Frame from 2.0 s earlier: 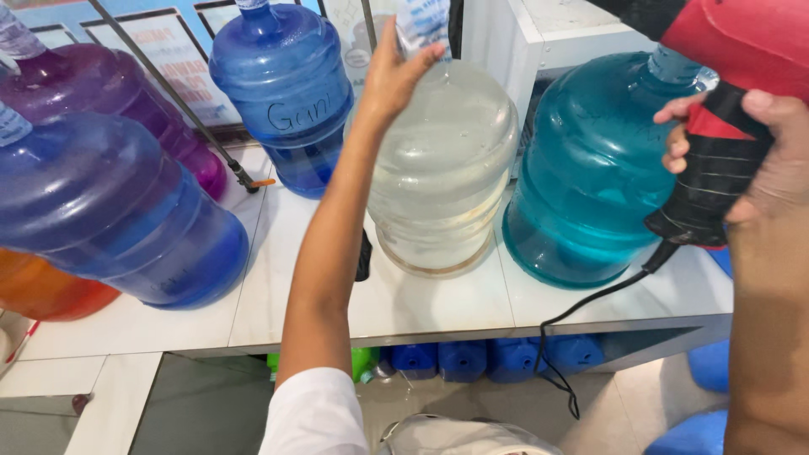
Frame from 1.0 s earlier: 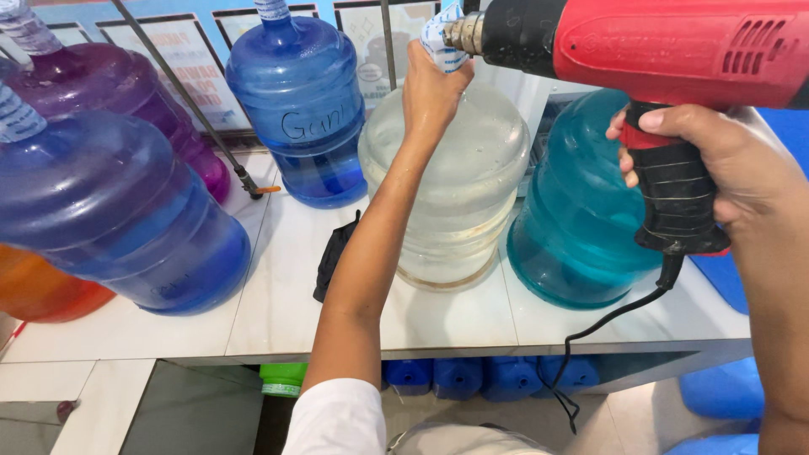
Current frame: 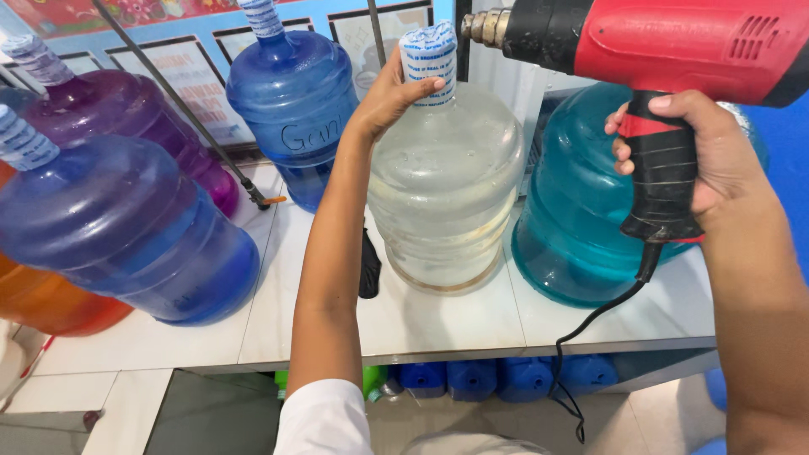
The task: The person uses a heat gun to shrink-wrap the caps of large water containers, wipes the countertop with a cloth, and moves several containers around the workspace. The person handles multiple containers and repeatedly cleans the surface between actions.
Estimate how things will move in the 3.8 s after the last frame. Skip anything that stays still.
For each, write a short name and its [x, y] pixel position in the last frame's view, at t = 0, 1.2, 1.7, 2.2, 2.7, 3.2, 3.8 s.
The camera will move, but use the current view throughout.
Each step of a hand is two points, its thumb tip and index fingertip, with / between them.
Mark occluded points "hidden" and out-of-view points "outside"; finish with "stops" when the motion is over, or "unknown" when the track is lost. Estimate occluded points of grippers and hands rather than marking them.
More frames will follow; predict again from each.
red and black heat gun: [664, 70] [614, 149] [636, 135] [629, 140] [621, 164] [802, 80] [632, 17]
left hand: [443, 86]/[425, 40] [390, 58]/[396, 51] [375, 32]/[388, 36] [374, 22]/[387, 31] [397, 16]/[427, 38] [433, 36]/[442, 25] [339, 49]/[355, 35]
right hand: [658, 107]/[625, 121] [600, 191]/[581, 182] [619, 175]/[598, 167] [609, 181]/[588, 175] [604, 200]/[588, 190] [762, 123]/[733, 97] [631, 57]/[636, 27]

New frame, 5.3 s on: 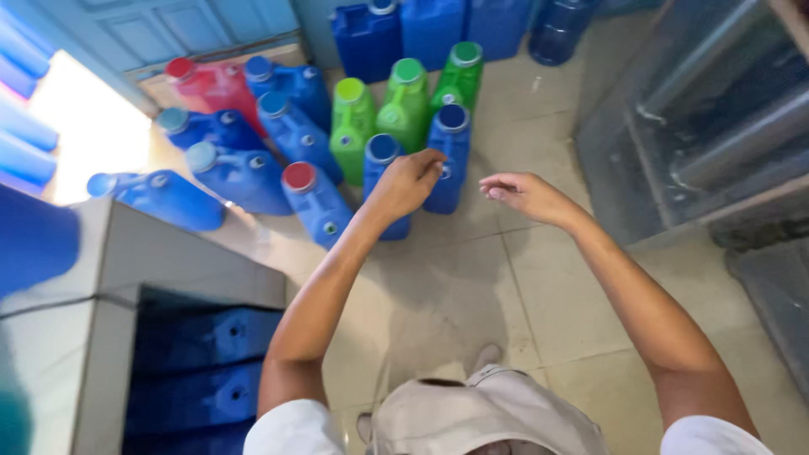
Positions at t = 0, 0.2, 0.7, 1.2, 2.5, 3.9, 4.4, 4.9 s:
round blue water jug with blue cap: [559, 28] [559, 28] [559, 28] [559, 28] [459, 46] outside outside outside
left hand: [437, 168]/[441, 162] [519, 124]/[521, 120] [530, 29]/[531, 23] [500, 3]/outside [461, 33]/[443, 17] outside outside outside
right hand: [492, 194]/[482, 187] [562, 155]/[551, 149] [550, 67]/[544, 68] outside [481, 3]/outside outside outside outside

